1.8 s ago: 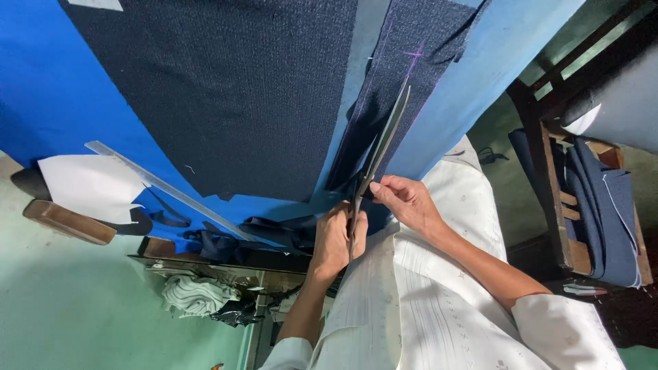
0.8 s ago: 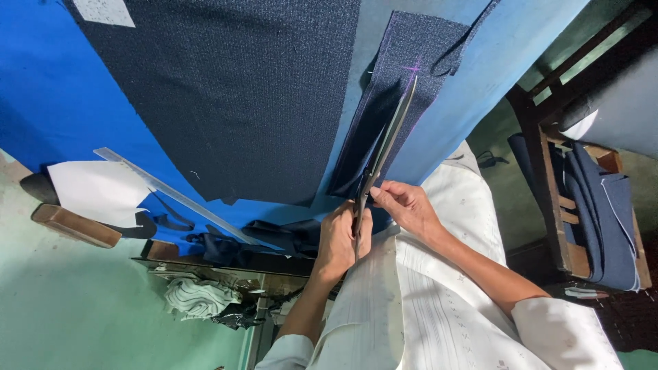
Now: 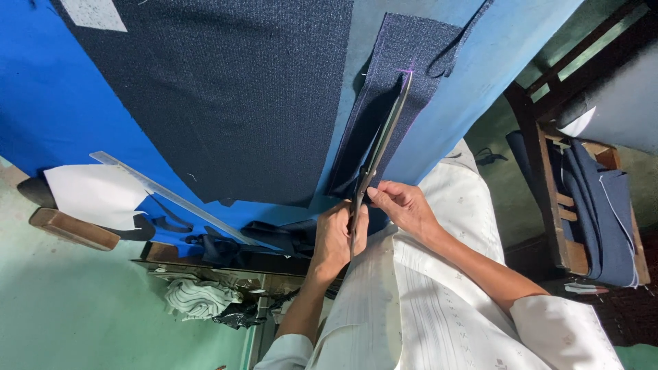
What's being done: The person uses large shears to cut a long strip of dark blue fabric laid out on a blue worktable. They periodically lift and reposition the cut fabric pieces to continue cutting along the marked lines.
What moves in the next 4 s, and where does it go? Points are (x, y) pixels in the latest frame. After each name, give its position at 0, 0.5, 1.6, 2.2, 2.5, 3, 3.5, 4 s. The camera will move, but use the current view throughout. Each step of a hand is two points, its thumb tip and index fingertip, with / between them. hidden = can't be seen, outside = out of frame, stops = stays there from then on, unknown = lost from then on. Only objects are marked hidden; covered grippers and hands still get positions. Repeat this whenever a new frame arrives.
large metal tailor's shears: (370, 172) (355, 201) (322, 226) stops
narrow navy fabric strip with chalk lines: (392, 110) (386, 107) (361, 166) (366, 166) (363, 168) stops
left hand: (364, 206)/(360, 227) (352, 234)/(345, 255) (321, 251)/(316, 253) (317, 251)/(314, 253) stops
right hand: (370, 193)/(366, 196) (362, 207)/(365, 209) (349, 198)/(343, 200) (337, 203)/(337, 198) (335, 203)/(335, 199) (334, 203)/(334, 198) (332, 206)/(332, 202) (329, 207)/(330, 204)

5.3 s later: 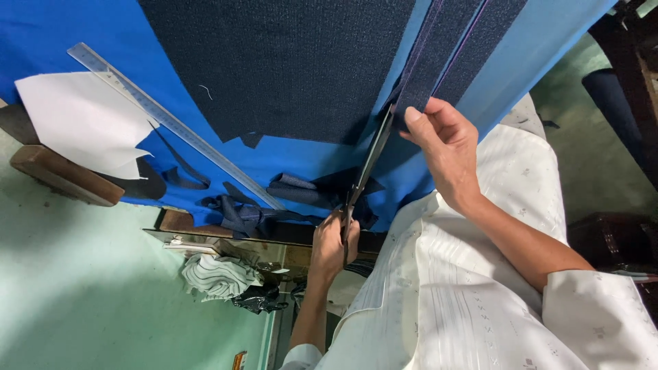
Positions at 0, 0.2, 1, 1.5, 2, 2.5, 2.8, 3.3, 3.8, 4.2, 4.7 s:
large metal tailor's shears: (359, 187) (362, 177) (374, 160) (368, 174) (385, 142) (385, 142) (376, 153) (392, 127) (390, 124) (386, 140) (402, 105)
narrow navy fabric strip with chalk lines: (458, 51) (456, 47) (463, 45) (471, 30) (483, 14) (485, 10) outside outside outside outside outside
left hand: (358, 222)/(352, 225) (359, 215)/(355, 216) (366, 192)/(363, 209) (364, 212)/(360, 216) (377, 181)/(374, 190) (378, 179)/(374, 195) (372, 187)/(369, 200) (385, 167)/(381, 179) (386, 162)/(382, 187) (382, 179)/(378, 191) (399, 150)/(394, 161)
right hand: (412, 116)/(410, 107) (407, 114)/(409, 108) (400, 114)/(403, 107) (426, 85)/(426, 81) (422, 90)/(425, 88) (423, 91)/(426, 88) (438, 69)/(434, 63) (435, 64)/(438, 58) (436, 68)/(438, 65) (459, 23)/(458, 21) (458, 31)/(459, 27)

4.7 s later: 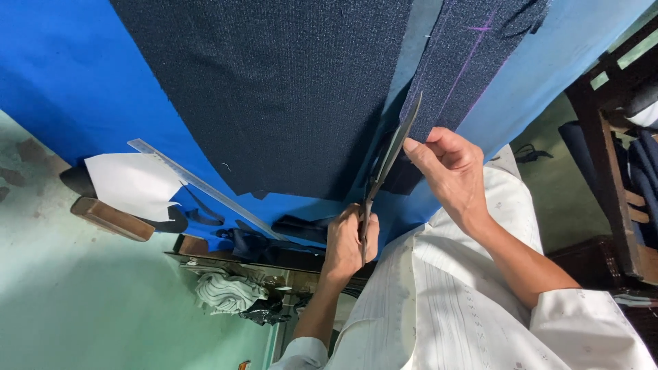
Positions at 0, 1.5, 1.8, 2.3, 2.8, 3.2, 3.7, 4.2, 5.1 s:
large metal tailor's shears: (377, 181) (385, 165) (385, 166) (381, 178) (390, 159) (388, 162) (387, 162) (390, 156) (369, 222)
narrow navy fabric strip with chalk lines: (450, 90) (458, 76) (456, 79) (457, 79) (456, 81) (457, 79) (459, 79) (455, 81) (451, 100)
left hand: (374, 217)/(370, 223) (380, 201)/(378, 215) (381, 198)/(377, 217) (379, 214)/(375, 228) (387, 190)/(385, 208) (387, 193)/(383, 207) (382, 195)/(381, 210) (385, 189)/(385, 210) (366, 265)/(366, 276)
right hand: (410, 144)/(412, 141) (425, 120)/(425, 117) (426, 120)/(425, 118) (425, 119)/(426, 119) (426, 123)/(428, 124) (425, 119)/(426, 120) (425, 118)/(426, 119) (425, 121)/(426, 124) (638, 58)/(638, 55)

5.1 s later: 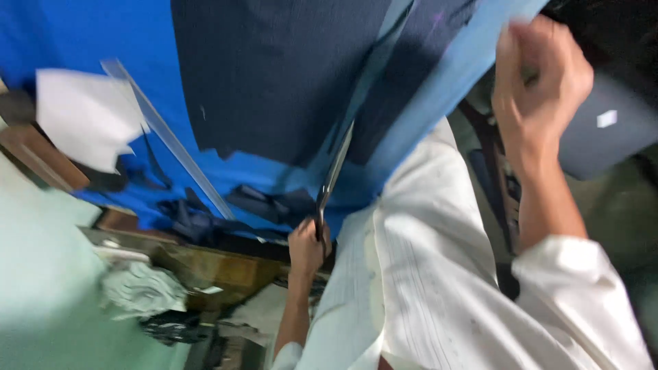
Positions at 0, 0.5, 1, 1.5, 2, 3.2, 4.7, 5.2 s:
large metal tailor's shears: (328, 188) (385, 170) (537, 124) (574, 64) (575, 54) (562, 27) (398, 163) (382, 155)
narrow navy fabric strip with chalk lines: (404, 77) (404, 77) (404, 77) (412, 81) (412, 77) (411, 83) (396, 106) (403, 102)
left hand: (322, 226)/(320, 236) (397, 213)/(393, 232) (568, 174)/(571, 192) (630, 108)/(634, 130) (631, 98)/(642, 115) (616, 69)/(635, 92) (414, 212)/(413, 230) (377, 201)/(367, 213)
right hand: (510, 32)/(510, 34) (465, 10)/outside outside outside outside outside (464, 24)/(470, 27) (531, 79)/(524, 67)

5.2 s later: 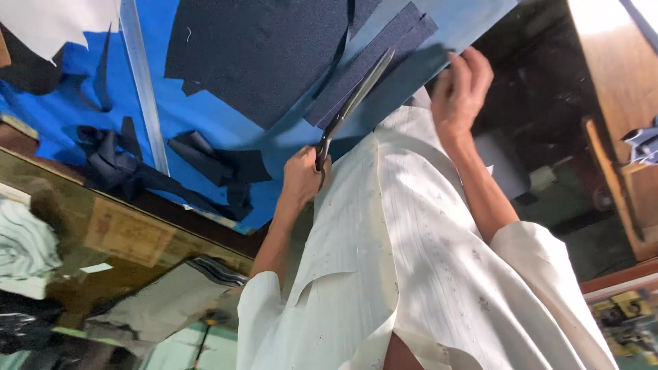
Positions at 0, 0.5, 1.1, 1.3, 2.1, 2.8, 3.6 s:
large metal tailor's shears: (339, 118) (287, 119) (358, 131) (361, 126) (358, 134) (329, 144) (321, 136)
narrow navy fabric strip with chalk lines: (370, 65) (361, 75) (366, 86) (369, 84) (366, 92) (368, 97) (386, 95)
left hand: (326, 158)/(315, 167) (295, 158)/(289, 174) (340, 169)/(327, 177) (348, 163)/(334, 169) (337, 169)/(329, 177) (320, 184)/(311, 189) (321, 179)/(309, 193)
right hand: (453, 68)/(451, 56) (411, 72)/(419, 70) (430, 75)/(434, 70) (431, 85)/(432, 77) (426, 98)/(429, 90) (410, 99)/(410, 105) (416, 107)/(414, 104)

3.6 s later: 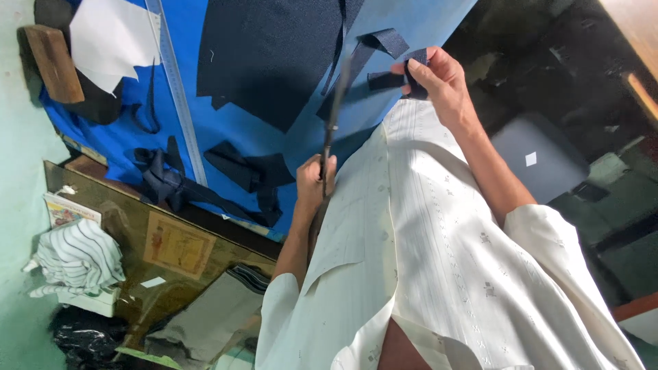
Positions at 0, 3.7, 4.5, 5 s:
large metal tailor's shears: (332, 123) (230, 208) stops
wide navy fabric piece: hidden (253, 173) (271, 162) (418, 28)
left hand: (333, 161)/(324, 177) (218, 181)/(206, 181) (284, 152)/(243, 146) unknown
right hand: (410, 66)/(410, 66) (273, 163)/(272, 142) (269, 164)/(265, 163) outside/(418, 35)

